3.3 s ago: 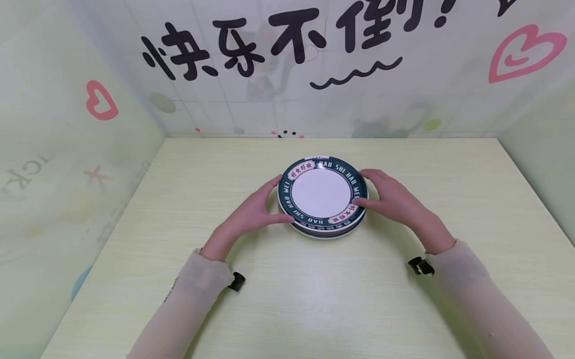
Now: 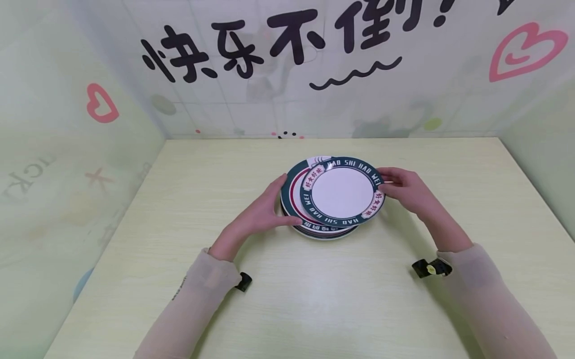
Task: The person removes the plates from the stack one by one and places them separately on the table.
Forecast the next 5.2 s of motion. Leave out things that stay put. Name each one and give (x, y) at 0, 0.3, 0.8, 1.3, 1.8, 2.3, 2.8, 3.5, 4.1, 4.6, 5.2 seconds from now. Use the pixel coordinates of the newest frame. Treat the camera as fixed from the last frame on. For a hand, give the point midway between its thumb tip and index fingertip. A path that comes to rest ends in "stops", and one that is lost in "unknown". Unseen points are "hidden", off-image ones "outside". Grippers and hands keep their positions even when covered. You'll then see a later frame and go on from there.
small white plate with green lettered rim: (342, 191) (345, 191) (346, 192) (346, 193) (348, 192) (354, 188) (359, 185) (364, 181) (370, 177) (375, 174) (380, 170)
right hand: (368, 179) (371, 179) (372, 179) (373, 180) (376, 179) (383, 175) (387, 173) (393, 171) (401, 168) (405, 166) (410, 163)

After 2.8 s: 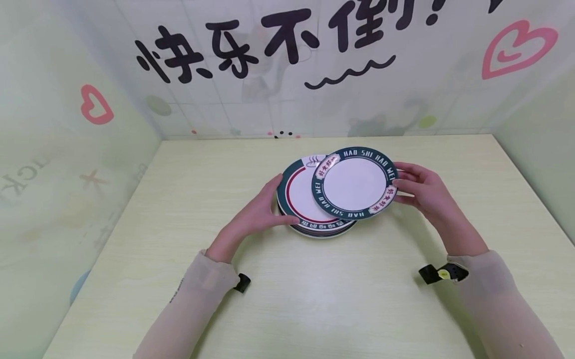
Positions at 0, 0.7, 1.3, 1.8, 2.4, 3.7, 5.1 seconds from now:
small white plate with green lettered rim: (355, 183) (360, 179) (366, 176) (370, 172) (375, 168) (383, 160) (389, 154)
right hand: (383, 171) (388, 169) (396, 166) (400, 163) (405, 161) (413, 157) (417, 152)

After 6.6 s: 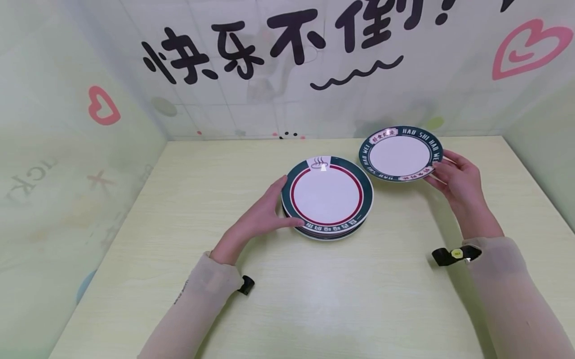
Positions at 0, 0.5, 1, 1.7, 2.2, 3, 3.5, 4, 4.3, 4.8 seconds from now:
right hand: (427, 154) (425, 156) (425, 157) (424, 160) (425, 162) (427, 166) (428, 166) (430, 165) stops

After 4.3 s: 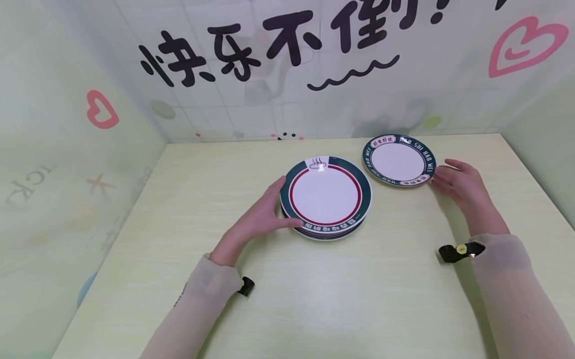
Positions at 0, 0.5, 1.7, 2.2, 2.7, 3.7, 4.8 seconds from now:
right hand: (430, 164) (432, 163) (431, 161) (423, 161) (416, 160) (397, 161) (372, 170)

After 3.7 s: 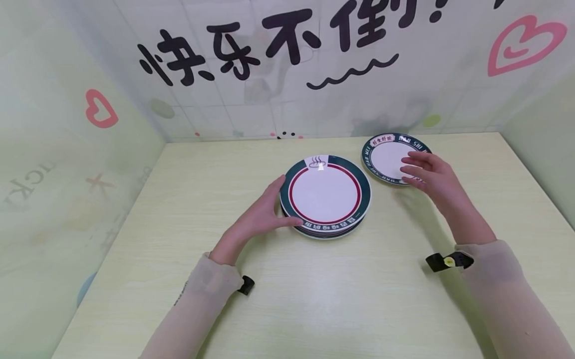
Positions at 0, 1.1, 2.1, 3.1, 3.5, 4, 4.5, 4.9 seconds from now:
large green-rimmed plate with red ring: (324, 193) (324, 193) (325, 193) (340, 182) (356, 176) (372, 168) (382, 164) (391, 161)
right hand: (396, 159) (371, 169) (358, 181) (374, 178) (390, 171) (406, 168) (416, 166) (425, 164)

